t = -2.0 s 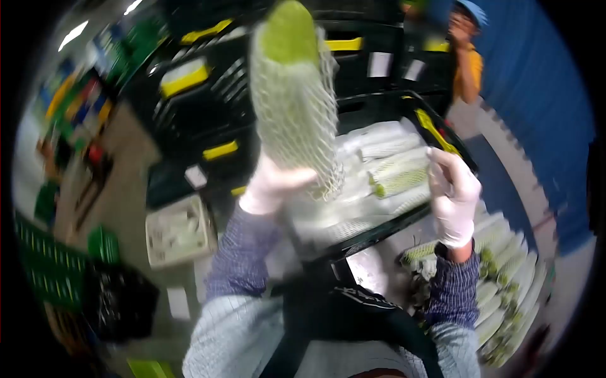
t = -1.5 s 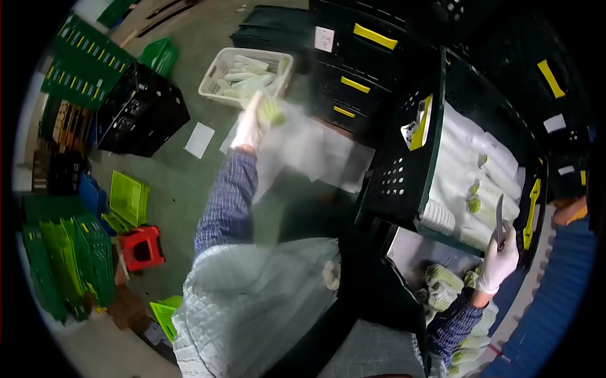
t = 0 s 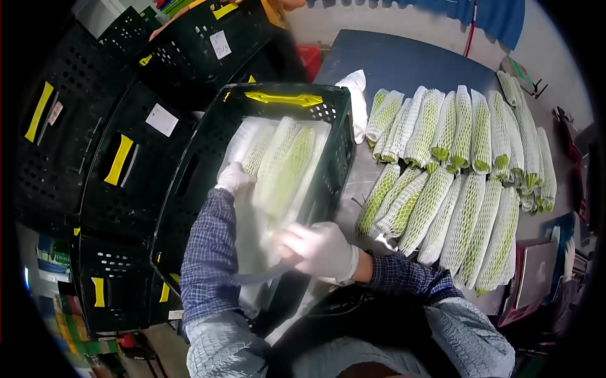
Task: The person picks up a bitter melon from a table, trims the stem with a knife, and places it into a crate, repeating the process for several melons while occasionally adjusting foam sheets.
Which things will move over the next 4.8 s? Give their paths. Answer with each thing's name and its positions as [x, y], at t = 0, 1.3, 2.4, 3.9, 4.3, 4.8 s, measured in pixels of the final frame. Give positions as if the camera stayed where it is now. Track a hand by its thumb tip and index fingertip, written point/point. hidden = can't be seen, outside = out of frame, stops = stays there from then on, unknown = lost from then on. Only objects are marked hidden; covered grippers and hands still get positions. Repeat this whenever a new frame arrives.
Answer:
curved steel knife: [270, 274] hidden [200, 224] [201, 277] [193, 312] [179, 309]
bitter melon in foam net: [254, 156] [145, 267] [203, 249] [160, 237] [159, 254] [161, 257]
left hand: [253, 179]/[243, 169] [195, 307]/[179, 259] [204, 266]/[179, 250] [199, 271]/[175, 234] [202, 259]/[180, 232] [197, 276]/[175, 250]
right hand: [285, 247]/[280, 235] [202, 303]/[184, 306] [216, 202]/[177, 192] [186, 266]/[159, 254] [165, 273]/[154, 281] [190, 285]/[155, 284]

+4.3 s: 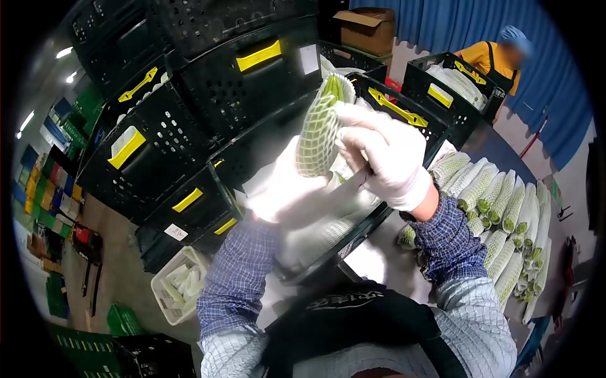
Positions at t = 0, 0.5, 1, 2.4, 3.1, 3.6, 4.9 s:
curved steel knife: [348, 187] [308, 186] [289, 213] [389, 141] [450, 149] [453, 159] [450, 153]
bitter melon in foam net: [322, 130] [333, 131] [294, 127] [329, 144] [350, 162] [355, 173] [358, 183]
left hand: [333, 166]/[326, 134] [339, 171]/[326, 140] [312, 167]/[301, 138] [337, 189]/[329, 141] [328, 174]/[322, 141] [334, 190]/[336, 152] [331, 228]/[349, 186]
right hand: [347, 140]/[350, 134] [338, 170]/[322, 144] [314, 206]/[314, 166] [368, 150]/[355, 140] [401, 155]/[397, 143] [404, 165]/[400, 149] [408, 163]/[400, 153]

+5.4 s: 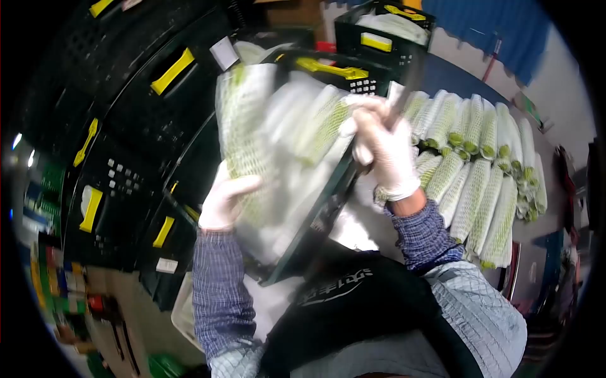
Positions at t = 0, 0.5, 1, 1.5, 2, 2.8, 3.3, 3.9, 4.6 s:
curved steel knife: [405, 94] [501, 186] [533, 237] hidden hidden [471, 165] [381, 53] [279, 214] [285, 49]
bitter melon in foam net: [244, 142] [323, 124] [532, 205] [549, 160] hidden hidden hidden hidden hidden
bitter melon in foam net: [311, 121] [311, 121] [311, 121] [311, 121] [311, 121] [303, 111] [258, 91] [230, 114] [275, 125]
left hand: [255, 182]/[261, 147] [276, 125]/[314, 117] [290, 127]/[300, 122] [263, 133]/[269, 134] [270, 128]/[273, 131] [285, 106]/[295, 110] [286, 137]/[287, 105] [239, 158]/[266, 118] [290, 186]/[288, 115]
right hand: [361, 114]/[349, 105] [323, 201]/[334, 158] [525, 227]/[526, 218] [545, 172]/[551, 171] [540, 162]/[539, 147] [477, 168]/[469, 143] [344, 57]/[340, 11] [283, 181]/[269, 174] [318, 46]/[289, 15]

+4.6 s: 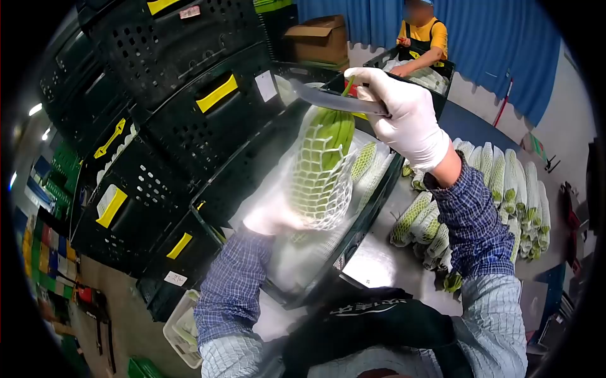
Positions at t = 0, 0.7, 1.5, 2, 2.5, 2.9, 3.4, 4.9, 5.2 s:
curved steel knife: [346, 103] [379, 118] [370, 122] [348, 192] [380, 134] [358, 142] [325, 201] [368, 248] hidden
bitter melon in foam net: [324, 165] [302, 151] [325, 184] [286, 158] [299, 157] [303, 158] [299, 154] [319, 167] [311, 162]
left hand: [337, 220]/[336, 158] [319, 208]/[312, 152] [283, 168]/[281, 148] [258, 160]/[284, 142] [321, 198]/[316, 166] [320, 204]/[319, 161] [321, 200]/[312, 158] [280, 175]/[302, 167] [275, 172]/[297, 166]
right hand: [371, 104]/[354, 75] [364, 134]/[347, 140] [370, 140]/[343, 154] [319, 208]/[320, 145] [354, 132]/[353, 95] [334, 145]/[334, 131] [324, 198]/[322, 166] [377, 256]/[373, 243] [363, 277]/[357, 264]

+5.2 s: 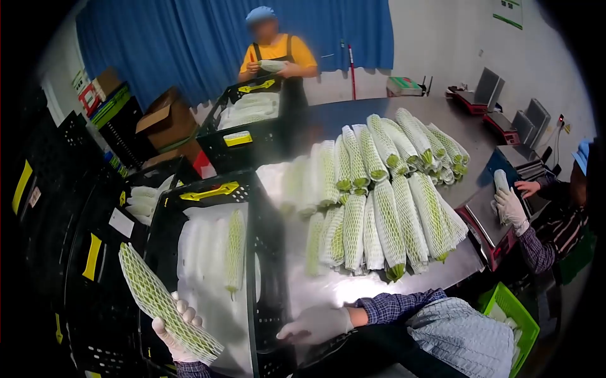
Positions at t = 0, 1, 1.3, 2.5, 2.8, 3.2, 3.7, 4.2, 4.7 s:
bitter melon in foam net: [164, 305] [163, 305] [166, 305] [169, 305] [174, 305] [170, 304] [166, 304] [162, 306] outside
right hand: [292, 344]/[281, 336] [294, 350]/[281, 342] [295, 350]/[283, 343] [300, 351]/[294, 348] [302, 353]/[295, 348] [304, 355]/[291, 350] [304, 357]/[290, 352] [306, 358]/[292, 353] [307, 351]/[290, 352]

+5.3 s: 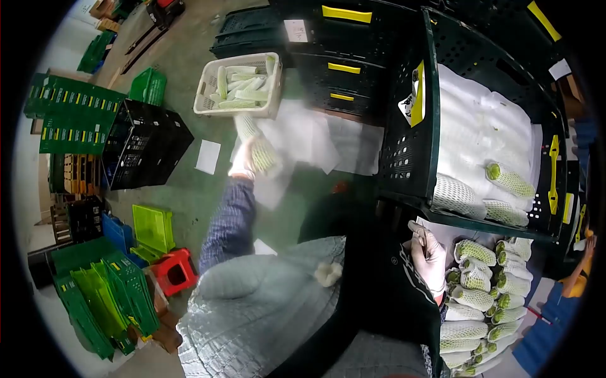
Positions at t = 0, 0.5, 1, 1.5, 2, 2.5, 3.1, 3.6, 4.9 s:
curved steel knife: [418, 236] [413, 250] [449, 274] [520, 304] hidden hidden [561, 304] [559, 299] [557, 289]
bitter melon in foam net: [510, 180] [510, 180] [517, 185] [570, 174] [576, 199] [571, 178] [557, 202] [547, 210] [528, 216]
left hand: [255, 135]/[259, 133] [494, 79]/[501, 60] [500, 192]/[503, 169] [546, 216]/[559, 187] [546, 223]/[571, 184] [546, 219]/[566, 189] [535, 170]/[557, 158] [527, 176]/[550, 166] [499, 172]/[520, 169]
right hand: [414, 242]/[412, 224] [413, 258]/[424, 236] [445, 279]/[461, 265] [519, 286]/[528, 271] unknown

